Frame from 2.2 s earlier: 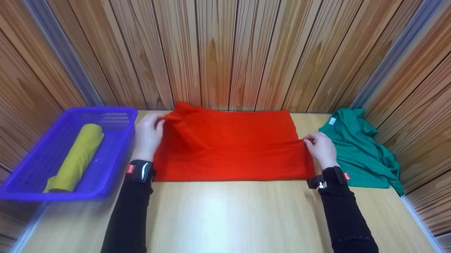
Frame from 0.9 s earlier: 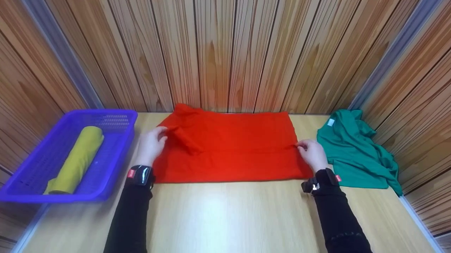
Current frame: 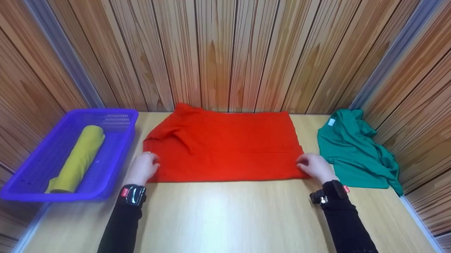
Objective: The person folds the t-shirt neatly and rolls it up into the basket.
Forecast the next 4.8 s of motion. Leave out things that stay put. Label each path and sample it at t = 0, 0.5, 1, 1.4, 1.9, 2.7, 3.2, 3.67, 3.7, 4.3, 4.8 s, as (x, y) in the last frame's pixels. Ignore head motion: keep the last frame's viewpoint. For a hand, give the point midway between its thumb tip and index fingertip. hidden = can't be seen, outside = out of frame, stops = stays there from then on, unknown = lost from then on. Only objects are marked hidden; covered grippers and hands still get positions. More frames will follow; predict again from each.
red t-shirt: (229, 148) (229, 147) (229, 151) (228, 156) (229, 162) (227, 169) stops
left hand: (161, 163) (159, 170) (159, 173) (158, 180) (156, 187) (153, 197) (167, 178) (188, 154) (190, 154) (190, 163) (184, 180)
right hand: (301, 164) (301, 168) (304, 174) (307, 182) (309, 189) (311, 195) stops

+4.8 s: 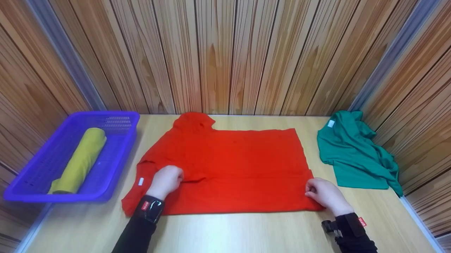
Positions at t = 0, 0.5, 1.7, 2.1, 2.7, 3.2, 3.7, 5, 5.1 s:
red t-shirt: (228, 170) (227, 170) (227, 171) (228, 171) (227, 170) (227, 171) (227, 170) (227, 179) (227, 179)
left hand: (184, 181) (167, 166) (175, 155) (188, 143) (198, 142) (189, 159) (179, 169) (170, 179) (171, 180)

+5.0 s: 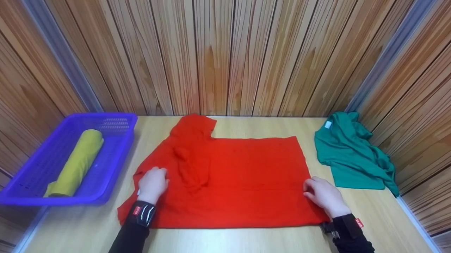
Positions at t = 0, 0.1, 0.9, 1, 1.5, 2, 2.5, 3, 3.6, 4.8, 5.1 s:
left hand: (169, 181) (169, 181) (165, 159) (164, 158) (161, 159) (163, 162) (163, 162) (163, 162) (163, 162) (157, 159) (157, 161)
right hand: (309, 194) (309, 194) (305, 168) (305, 165) (303, 160) (304, 160) (302, 163) (293, 178) (300, 157) (298, 162) (298, 162)

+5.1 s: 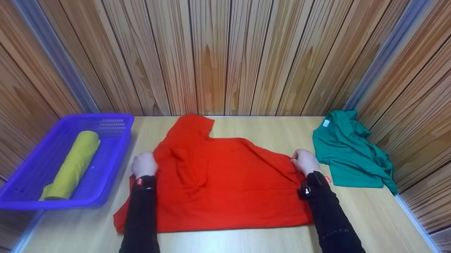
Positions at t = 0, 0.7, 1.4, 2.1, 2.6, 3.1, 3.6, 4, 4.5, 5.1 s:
left hand: (155, 162) (163, 160) (181, 177) (186, 190) (185, 172) (174, 157) (173, 162) (178, 157) (205, 162) (211, 173)

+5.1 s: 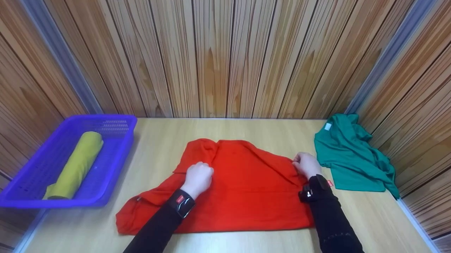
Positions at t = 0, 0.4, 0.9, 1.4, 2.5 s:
left hand: (212, 175) (207, 166) (176, 165) (181, 170) (162, 139)
right hand: (298, 164) (298, 164) (298, 164) (298, 164) (305, 147)

